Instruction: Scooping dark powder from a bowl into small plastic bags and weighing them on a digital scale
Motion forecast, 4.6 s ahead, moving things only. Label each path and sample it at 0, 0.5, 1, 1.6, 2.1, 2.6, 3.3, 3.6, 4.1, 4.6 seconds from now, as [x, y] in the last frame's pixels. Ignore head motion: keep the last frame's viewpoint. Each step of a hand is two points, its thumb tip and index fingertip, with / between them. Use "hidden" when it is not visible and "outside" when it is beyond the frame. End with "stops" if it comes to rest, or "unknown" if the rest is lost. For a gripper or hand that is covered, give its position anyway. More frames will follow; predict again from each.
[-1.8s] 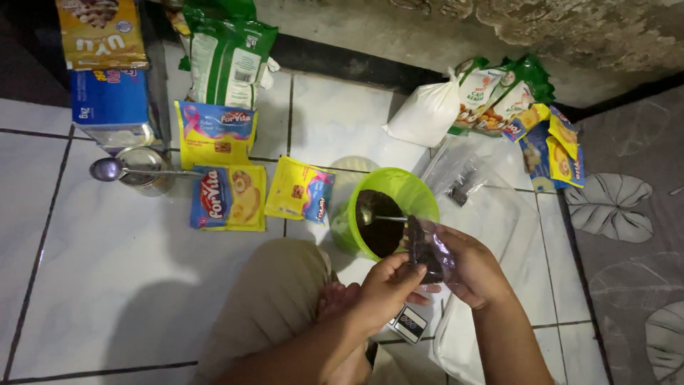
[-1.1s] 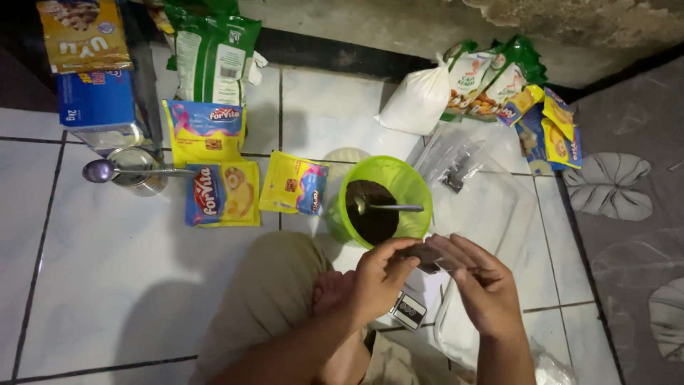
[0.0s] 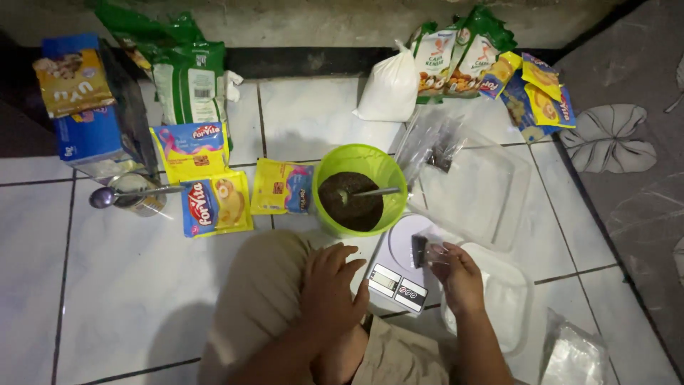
left hand: [364, 281]/[363, 263] [365, 282]/[367, 266] [363, 284]/[366, 276] stops
right hand: [451, 251]/[444, 245] [448, 257]/[449, 253] [459, 261]/[461, 261] [455, 263]/[456, 261] [455, 263]/[456, 261] [454, 263]/[454, 262] [451, 263]/[451, 262] [450, 264]/[448, 264] [445, 263]/[446, 261] [446, 265]/[449, 256]

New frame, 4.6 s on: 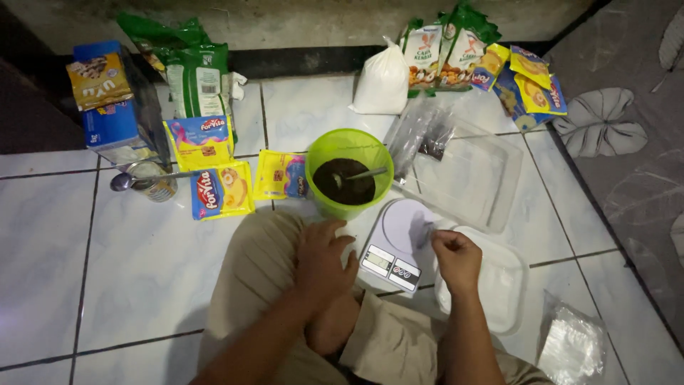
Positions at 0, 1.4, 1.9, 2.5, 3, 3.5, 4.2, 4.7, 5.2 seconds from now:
small clear plastic bag of dark powder: [424, 231] [328, 170] [327, 172] [326, 176] [324, 175] [312, 170] [397, 218] [437, 225] [433, 226]
left hand: [353, 247]/[352, 241] [383, 213]/[391, 213] [384, 214]/[392, 212] [384, 215]/[392, 215] [384, 215]/[391, 215] [376, 215]/[380, 207] [384, 225]/[392, 224] [364, 252]/[365, 235] [360, 251]/[363, 240]
right hand: [434, 241]/[437, 233] [372, 168]/[361, 171] [374, 169]/[363, 173] [377, 172]/[369, 172] [376, 171]/[367, 173] [396, 192]/[382, 178] [443, 226]/[438, 219] [441, 231]/[434, 233] [450, 235]/[447, 230]

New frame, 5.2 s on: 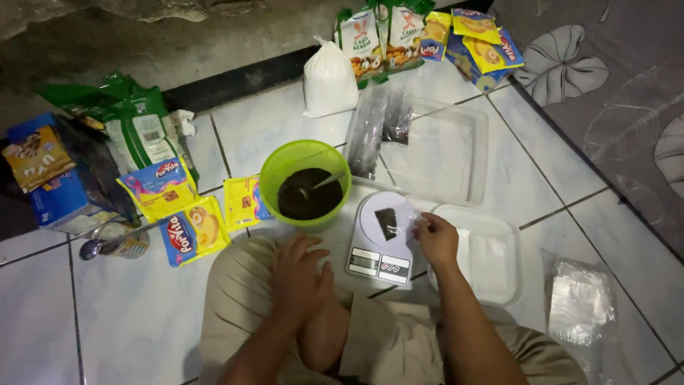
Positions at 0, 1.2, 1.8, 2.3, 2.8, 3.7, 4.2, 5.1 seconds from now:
small clear plastic bag of dark powder: [392, 222] [394, 222] [400, 218] [410, 149] [398, 130] stops
small clear plastic bag of dark powder: hidden hidden hidden hidden hidden hidden [496, 269] [388, 268]
left hand: [327, 265]/[327, 253] [326, 265]/[329, 260] [327, 264]/[329, 253] [331, 260]/[332, 249] [326, 248]/[331, 251] [327, 257]/[332, 257] [318, 271]/[322, 264] [363, 261]/[363, 250]
right hand: [423, 221]/[421, 216] [422, 225]/[432, 218] [417, 210]/[414, 215] [421, 144]/[420, 149] [409, 123]/[408, 123] [485, 256]/[502, 249] [503, 262]/[509, 262] [404, 281]/[408, 256]

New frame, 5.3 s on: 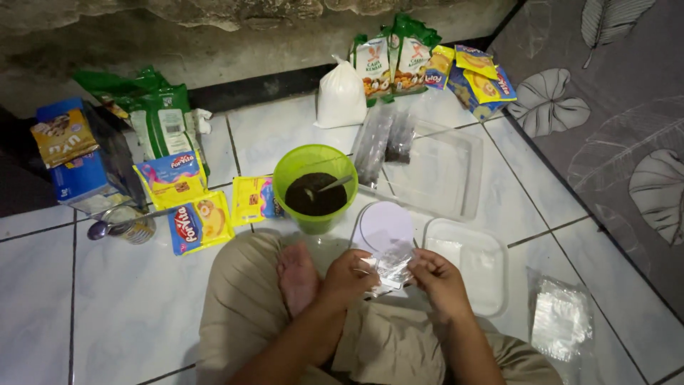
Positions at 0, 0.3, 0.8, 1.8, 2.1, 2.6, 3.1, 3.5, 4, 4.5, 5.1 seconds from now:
small clear plastic bag of dark powder: [391, 266] [388, 273] [386, 273] [386, 273] [383, 273] [383, 273] [360, 231] [297, 180] [244, 164] [265, 175] [263, 176]
metal scooping spoon: [328, 187] [328, 187] [328, 187] [328, 187] [328, 187] [328, 187] [328, 187] [328, 187] [314, 190] stops
left hand: [378, 277]/[371, 259] [386, 277]/[380, 257] [384, 273]/[375, 261] [386, 273]/[376, 259] [388, 275]/[377, 259] [387, 269]/[387, 262] [350, 220]/[353, 223] [281, 188]/[286, 186] [234, 177]/[246, 178] [259, 182]/[257, 180] [254, 181]/[255, 180]
right hand: [412, 264]/[413, 252] [399, 277]/[400, 261] [395, 278]/[398, 263] [397, 275]/[411, 278] [396, 275]/[390, 273] [404, 264]/[390, 269] [379, 222]/[360, 232] [338, 149]/[324, 164] [328, 189]/[324, 191] [334, 191]/[334, 193] [308, 192]/[312, 192]

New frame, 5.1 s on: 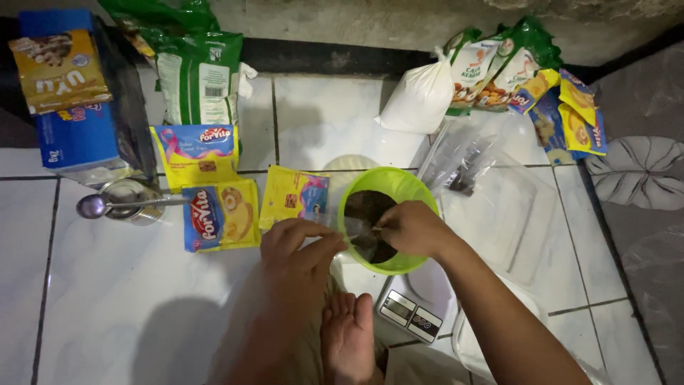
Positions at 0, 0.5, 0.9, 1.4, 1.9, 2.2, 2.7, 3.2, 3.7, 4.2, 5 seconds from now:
small clear plastic bag of dark powder: [356, 235] [371, 227] [390, 225] [402, 228] [392, 225] [380, 226] [371, 233] [373, 230] [384, 228] [392, 227] [385, 220]
metal scooping spoon: [375, 229] [411, 224] [438, 228] [424, 227] [469, 204] [426, 209] [375, 232] [403, 226] [439, 217] [429, 223] [414, 205]
left hand: [342, 238]/[342, 237] [361, 231]/[363, 234] [390, 230]/[384, 227] [409, 231]/[402, 219] [381, 224]/[384, 217] [358, 223]/[360, 218] [364, 230]/[365, 224] [361, 226]/[368, 222] [372, 226]/[372, 223] [378, 221]/[381, 220] [368, 215]/[369, 213]
right hand: [376, 233]/[375, 228] [427, 232]/[423, 223] [460, 240]/[452, 229] [440, 234]/[446, 236] [499, 223]/[495, 219] [448, 220]/[442, 215] [391, 221]/[393, 225] [381, 227]/[376, 216] [458, 229]/[452, 220] [443, 231]/[438, 226] [440, 216]/[431, 221]

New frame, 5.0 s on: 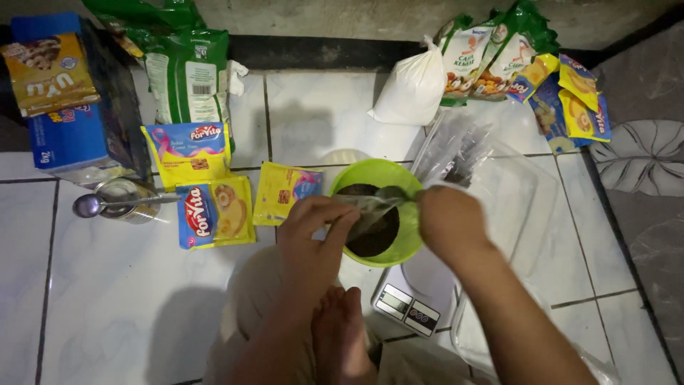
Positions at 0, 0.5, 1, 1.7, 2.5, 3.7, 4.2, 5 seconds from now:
small clear plastic bag of dark powder: [368, 212] [408, 260] [452, 330] [470, 366] [446, 281] [442, 274] [440, 273] [463, 309]
metal scooping spoon: [405, 198] [393, 213] stops
left hand: [351, 207]/[352, 205] [414, 236]/[417, 237] [447, 314]/[445, 295] [459, 352]/[457, 348] [429, 381]/[418, 377] [427, 383]/[419, 371] [428, 376]/[420, 361] [441, 322]/[428, 279]
right hand: [431, 208]/[422, 213] [445, 280]/[423, 213] [507, 322]/[463, 287] [516, 377]/[508, 363] [471, 285]/[471, 286] [465, 289]/[470, 279] [468, 286]/[478, 283] [495, 298]/[499, 280]

